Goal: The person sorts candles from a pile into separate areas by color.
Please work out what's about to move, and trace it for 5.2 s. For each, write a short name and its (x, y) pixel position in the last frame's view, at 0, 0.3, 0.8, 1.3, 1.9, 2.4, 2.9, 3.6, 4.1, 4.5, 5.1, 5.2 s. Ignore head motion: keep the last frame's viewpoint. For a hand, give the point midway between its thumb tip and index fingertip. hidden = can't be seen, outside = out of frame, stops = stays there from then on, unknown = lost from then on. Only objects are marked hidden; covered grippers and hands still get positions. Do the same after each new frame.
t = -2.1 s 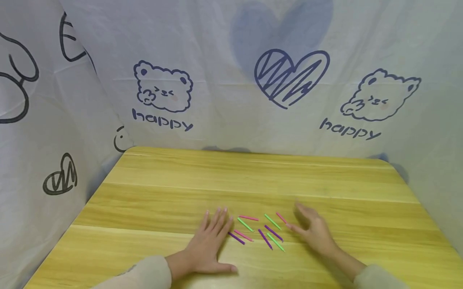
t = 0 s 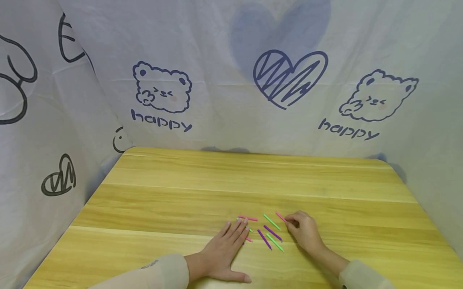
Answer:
pink candle: (282, 219) (282, 219) (284, 217) (284, 213) (287, 209) (288, 203) (288, 200) stops
right hand: (281, 219) (281, 219) (282, 216) (282, 213) (284, 207) (286, 203) (286, 200) (286, 198) (285, 199) (278, 202) (267, 209) (265, 210)

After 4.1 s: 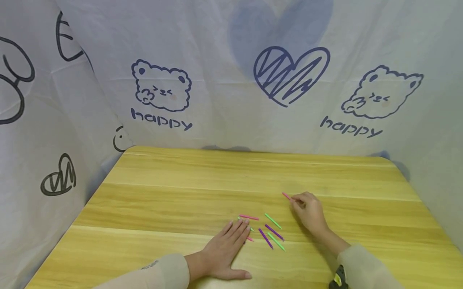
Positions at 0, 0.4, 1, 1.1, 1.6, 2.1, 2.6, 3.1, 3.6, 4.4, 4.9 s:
pink candle: (250, 218) (250, 218) (250, 218) (250, 218) (250, 218) (249, 217) (249, 217) (249, 212) (249, 210) (251, 205) (255, 204)
right hand: (286, 198) (279, 201) (268, 208) (266, 210) (257, 211) (252, 214) (252, 215) (252, 212) (251, 210) (253, 205) (256, 204)

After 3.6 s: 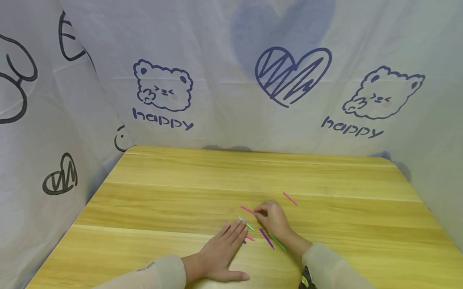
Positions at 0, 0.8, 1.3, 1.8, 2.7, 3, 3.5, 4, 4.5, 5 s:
pink candle: (250, 210) (252, 205) (256, 204) (259, 203) (273, 203) (276, 204) (282, 205) (284, 203) (288, 203) (289, 202)
right hand: (252, 210) (253, 205) (257, 204) (260, 204) (273, 204) (277, 205) (283, 205) (286, 205) (289, 205) (291, 203)

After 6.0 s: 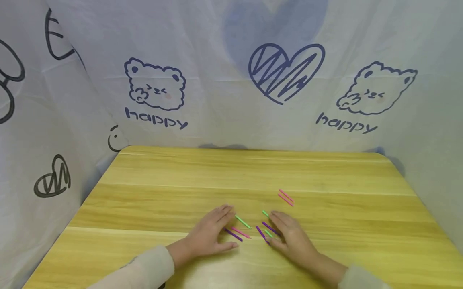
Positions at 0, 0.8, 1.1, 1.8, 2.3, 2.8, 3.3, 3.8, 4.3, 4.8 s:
pink candle: (241, 233) (241, 233) (241, 233) (241, 232) (239, 231) (235, 228) (229, 222) (224, 216) (223, 212) (227, 209)
left hand: (235, 224) (233, 222) (233, 223) (232, 222) (231, 222) (228, 220) (221, 216) (216, 211) (215, 207) (220, 204)
right hand: (265, 222) (261, 234) stops

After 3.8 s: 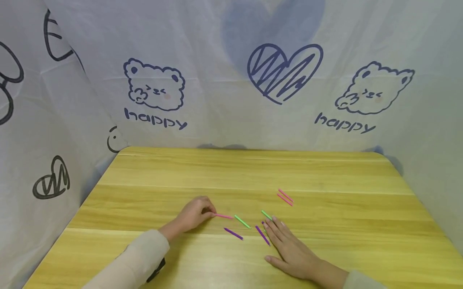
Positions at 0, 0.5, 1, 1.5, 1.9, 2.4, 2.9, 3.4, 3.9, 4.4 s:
pink candle: (224, 216) (223, 212) (227, 209) (230, 207) (233, 207) (238, 206) (243, 206) (247, 205) (253, 204) (258, 203)
left hand: (216, 211) (215, 207) (219, 204) (223, 202) (226, 201) (231, 201) (235, 200) (238, 199) (244, 199) (249, 197)

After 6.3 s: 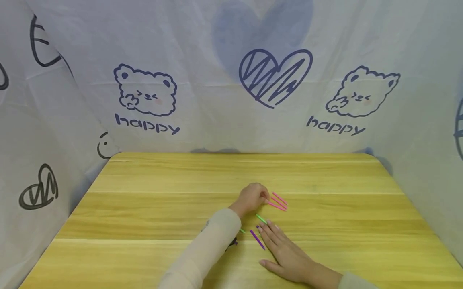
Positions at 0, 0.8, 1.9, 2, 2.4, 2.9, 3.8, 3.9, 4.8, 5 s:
green candle: (242, 230) (242, 230) (242, 230) (242, 230) (236, 226) (237, 226) (227, 218) (226, 217) (217, 209) (215, 205)
left hand: (265, 197) (253, 193) (237, 214) (236, 215) (233, 217) (230, 218) (220, 212) (219, 212) (211, 204) (208, 202)

